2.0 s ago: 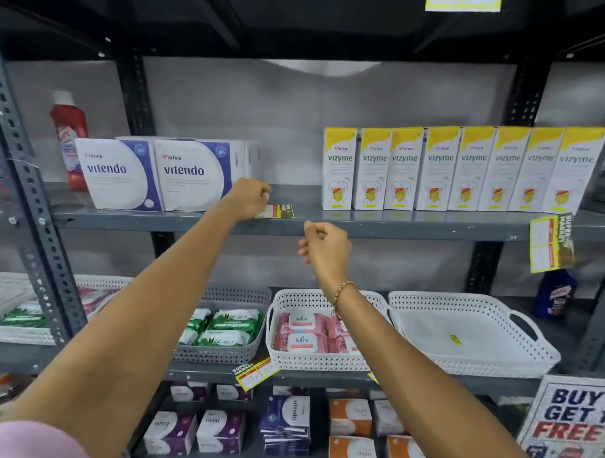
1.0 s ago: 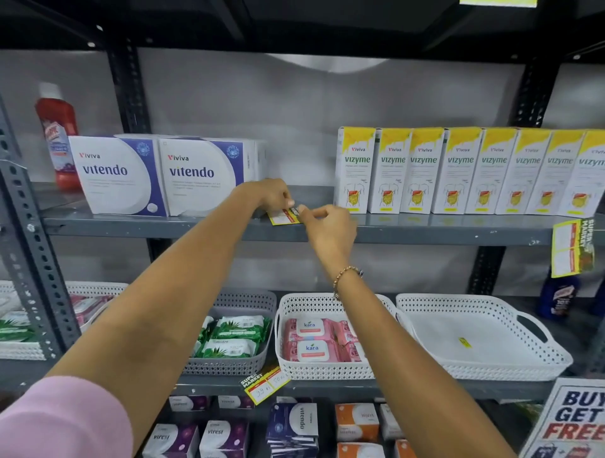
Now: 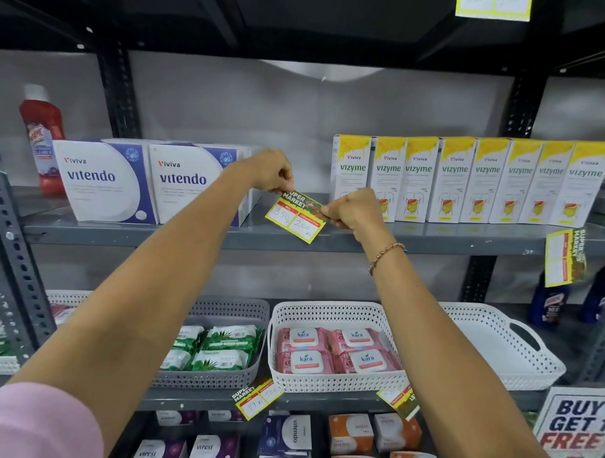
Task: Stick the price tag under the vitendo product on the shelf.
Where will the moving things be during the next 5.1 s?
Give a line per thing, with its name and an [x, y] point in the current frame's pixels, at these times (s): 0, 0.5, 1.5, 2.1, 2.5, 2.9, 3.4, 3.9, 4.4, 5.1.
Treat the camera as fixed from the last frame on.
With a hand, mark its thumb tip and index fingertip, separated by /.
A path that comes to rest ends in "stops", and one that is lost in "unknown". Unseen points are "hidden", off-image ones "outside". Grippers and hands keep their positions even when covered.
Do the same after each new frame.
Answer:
yellow price tag marked 350/200: [297, 216] [311, 224] [140, 257] [139, 253] [139, 259] [140, 259] [141, 254] [136, 251] [137, 253] [140, 256]
left hand: [289, 188]/[287, 189] [288, 193]/[286, 194] [119, 232]/[115, 229] [125, 230]/[122, 231] [123, 236]/[119, 234] [121, 234]/[118, 234] [118, 232]/[121, 235] [108, 230]/[115, 233] [114, 231]/[115, 230] [146, 234]/[141, 220]
right hand: [319, 210]/[327, 215] [340, 207]/[339, 211] [165, 233]/[167, 237] [174, 229]/[174, 242] [168, 235]/[170, 248] [172, 234]/[173, 245] [170, 234]/[172, 243] [171, 229]/[173, 239] [170, 230]/[179, 233] [160, 231]/[175, 226]

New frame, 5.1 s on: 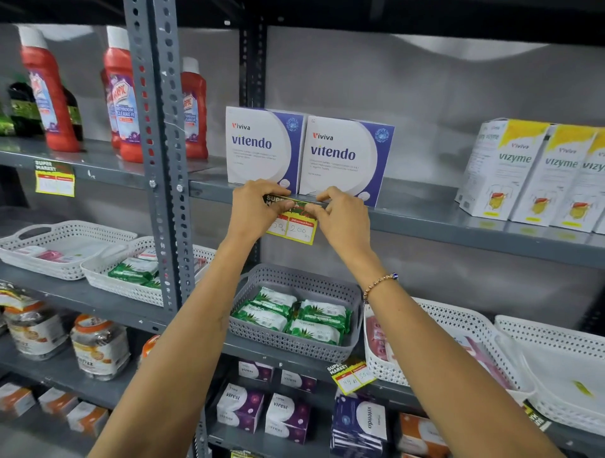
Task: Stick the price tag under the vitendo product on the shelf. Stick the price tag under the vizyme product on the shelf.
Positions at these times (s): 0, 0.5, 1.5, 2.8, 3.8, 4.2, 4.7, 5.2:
yellow price tag marked 350/200: [294, 222] [267, 220] stops
left hand: [291, 202]/[287, 189] [463, 220]/[457, 221] outside outside outside outside outside outside
right hand: [308, 201]/[319, 199] [470, 235]/[481, 238] outside outside outside outside outside outside

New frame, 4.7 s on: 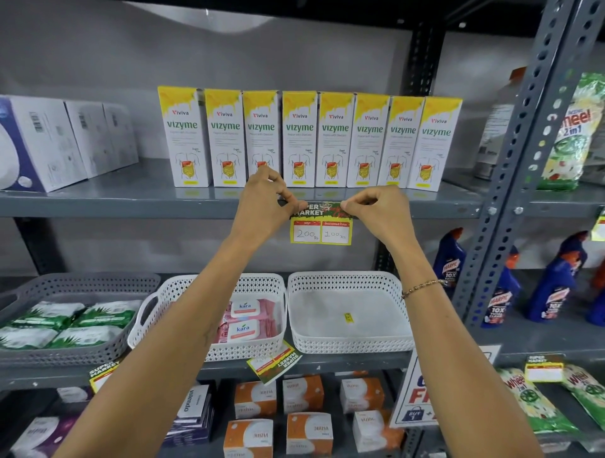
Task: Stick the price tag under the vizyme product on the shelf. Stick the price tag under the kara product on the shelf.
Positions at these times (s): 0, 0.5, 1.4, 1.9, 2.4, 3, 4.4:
yellow supermarket price tag: [275, 363] [275, 363] [275, 363] [275, 363] [275, 363] [274, 360] [267, 383]
left hand: [306, 204]/[296, 202] [306, 206]/[295, 205] [306, 205]/[292, 193] [319, 199]/[304, 199] [297, 251]/[293, 252] [264, 349]/[270, 347] [264, 367]/[267, 361]
right hand: [343, 202]/[344, 205] [344, 205]/[344, 210] [340, 204]/[355, 197] [332, 201]/[338, 197] [307, 264]/[309, 265] [263, 369]/[264, 382] [283, 371]/[286, 373]

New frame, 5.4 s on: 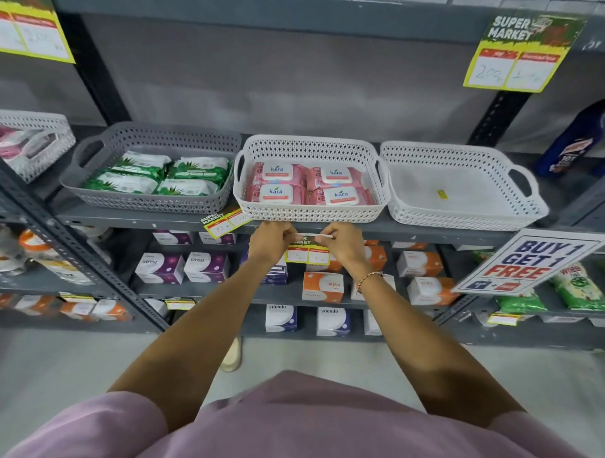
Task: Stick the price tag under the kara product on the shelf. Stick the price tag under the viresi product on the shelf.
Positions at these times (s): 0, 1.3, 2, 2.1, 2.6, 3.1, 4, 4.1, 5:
left hand: [301, 235]/[296, 237] [300, 230]/[294, 234] [295, 229]/[285, 232] [295, 231]/[290, 231] [296, 244]/[296, 239] [279, 239]/[295, 235] [206, 217]/[201, 220] [201, 216]/[201, 229] [212, 221]/[206, 226]
right hand: [316, 239]/[321, 239] [326, 235]/[325, 236] [325, 228]/[336, 234] [322, 231]/[332, 232] [313, 231]/[327, 224] [324, 228]/[329, 224] [252, 222]/[254, 242] [239, 217]/[239, 238] [235, 207]/[242, 234]

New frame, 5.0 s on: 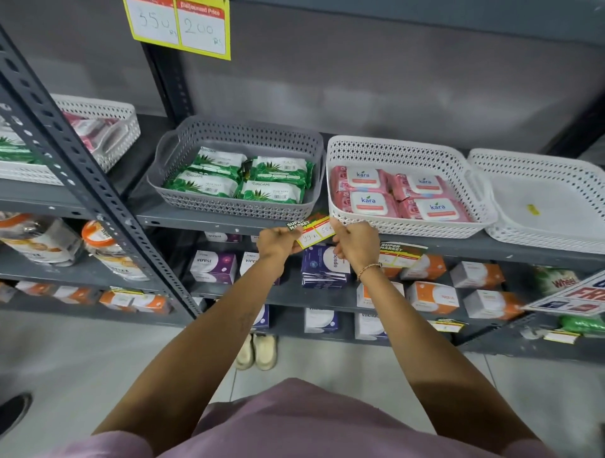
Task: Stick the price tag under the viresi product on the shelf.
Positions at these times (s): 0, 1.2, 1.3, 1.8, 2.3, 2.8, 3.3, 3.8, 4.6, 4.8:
yellow supermarket price tag: [313, 231] [310, 228] [312, 230] [292, 249] [250, 246] [239, 242] stops
left hand: [302, 230]/[298, 235] [302, 223]/[299, 230] [304, 224]/[301, 230] [282, 241]/[274, 239] [247, 239]/[241, 241] [225, 232]/[227, 230] [222, 234]/[222, 233] [226, 228]/[227, 226] [224, 233]/[223, 231] [226, 232]/[224, 230]
right hand: [331, 217]/[334, 245] [309, 201]/[303, 202] [306, 202]/[303, 199] [296, 231]/[296, 227] [260, 233]/[261, 233] [246, 233]/[250, 234] [249, 236]/[250, 239] [250, 230]/[254, 232] [245, 230]/[252, 233] [245, 231]/[252, 236]

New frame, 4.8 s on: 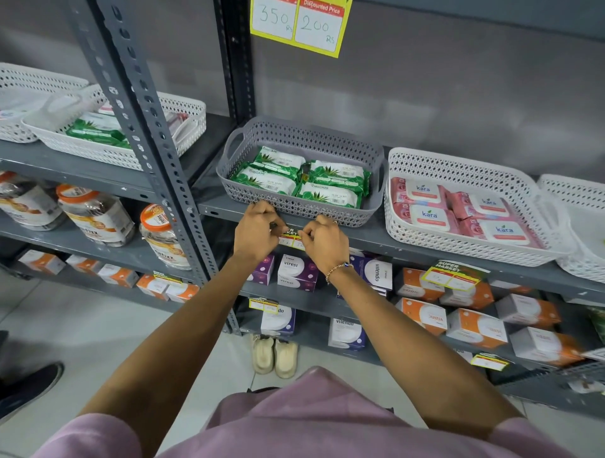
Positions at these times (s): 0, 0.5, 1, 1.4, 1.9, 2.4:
left hand: [281, 230]/[279, 228] [281, 229]/[278, 227] [294, 233]/[283, 222] [291, 229]/[286, 221] [282, 226]/[284, 220] [261, 236]/[285, 220]
right hand: [301, 231]/[307, 238] [302, 228]/[306, 235] [301, 231]/[314, 233] [300, 235]/[316, 231] [309, 235]/[326, 231] [329, 236]/[337, 237]

